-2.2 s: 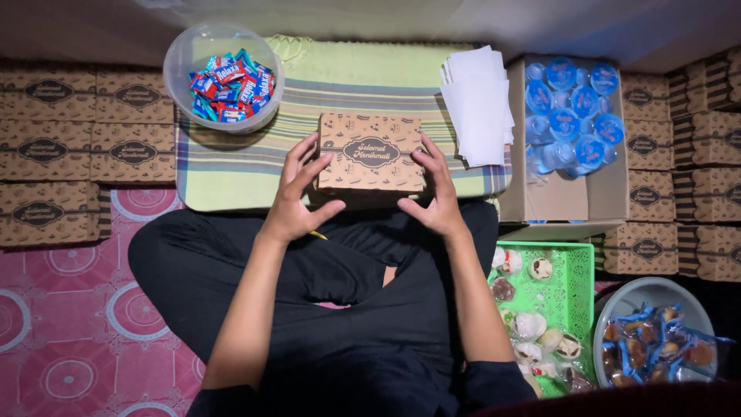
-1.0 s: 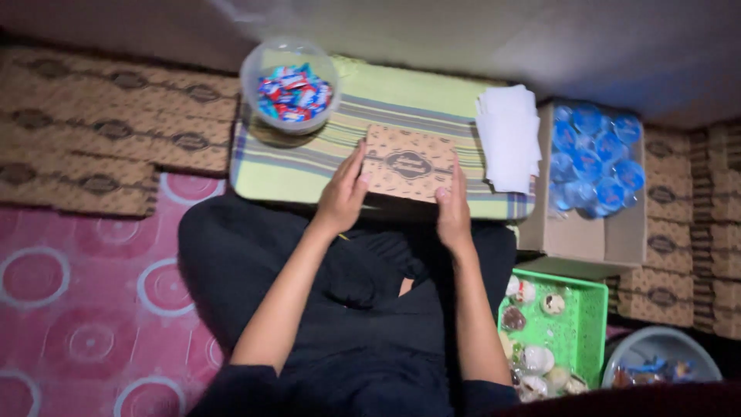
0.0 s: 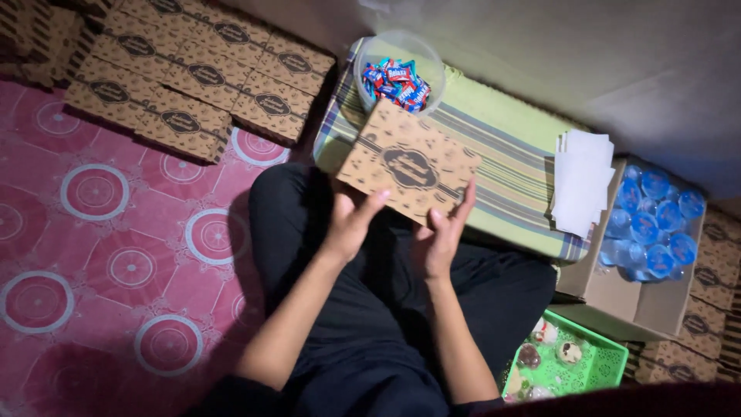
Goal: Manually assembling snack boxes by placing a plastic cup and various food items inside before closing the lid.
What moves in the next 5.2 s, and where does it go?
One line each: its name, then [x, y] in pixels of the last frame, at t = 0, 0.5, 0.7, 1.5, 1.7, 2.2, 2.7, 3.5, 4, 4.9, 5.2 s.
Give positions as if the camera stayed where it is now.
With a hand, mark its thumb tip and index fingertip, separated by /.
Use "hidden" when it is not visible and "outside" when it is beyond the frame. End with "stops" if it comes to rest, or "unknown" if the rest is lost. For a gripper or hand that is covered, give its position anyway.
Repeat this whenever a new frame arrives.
brown patterned cardboard snack box: [409, 164] [223, 90] [228, 113] [254, 147] [256, 147] [260, 145] [254, 145] [267, 135] stops
left hand: [396, 196]/[364, 160] [206, 119]/[175, 140] [209, 127]/[185, 145] [235, 156]/[219, 169] [236, 155]/[219, 168] [240, 158]/[222, 169] [229, 157]/[223, 167] [220, 146]/[221, 152] [443, 157]/[449, 151] [468, 181]/[476, 165] [473, 178]/[481, 161]
right hand: [439, 212]/[475, 184] [476, 201]/[493, 177] [487, 207]/[499, 185] [484, 209]/[490, 191] [483, 209]/[489, 191] [475, 207]/[481, 189] [473, 207]/[479, 190] [481, 211]/[483, 196] [526, 190]/[536, 178] [507, 186]/[512, 178] [520, 186]/[527, 178]

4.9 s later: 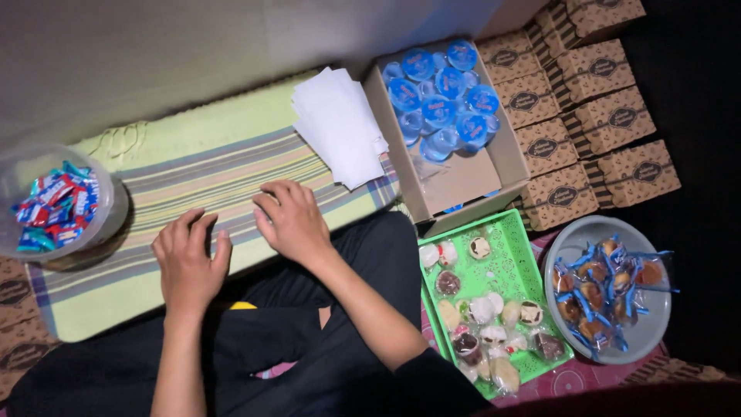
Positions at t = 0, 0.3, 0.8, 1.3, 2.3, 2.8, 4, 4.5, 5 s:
brown patterned cardboard snack box: [601, 14] [601, 14] [601, 14] [601, 14] outside outside [226, 185] stops
left hand: [225, 236]/[215, 218] [223, 231]/[212, 213] [221, 232]/[213, 212] [220, 236]/[211, 220] [225, 233]/[213, 215] [223, 228]/[211, 211] [196, 223]/[169, 198] [181, 217]/[168, 188] [201, 229]/[160, 187]
right hand: [257, 210]/[255, 198] [260, 206]/[258, 194] [549, 79]/[546, 77] [584, 34]/outside [607, 30]/[603, 26] [616, 25]/[618, 14] [250, 260]/[237, 259] [268, 201]/[279, 170] [267, 212]/[285, 156]

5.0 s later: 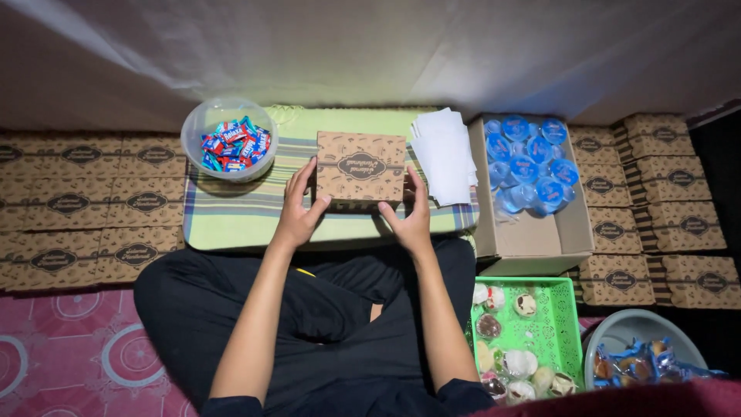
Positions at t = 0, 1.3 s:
left hand: [330, 198]/[317, 158] [404, 230]/[402, 208]
right hand: [377, 204]/[409, 167] [398, 207]/[402, 185]

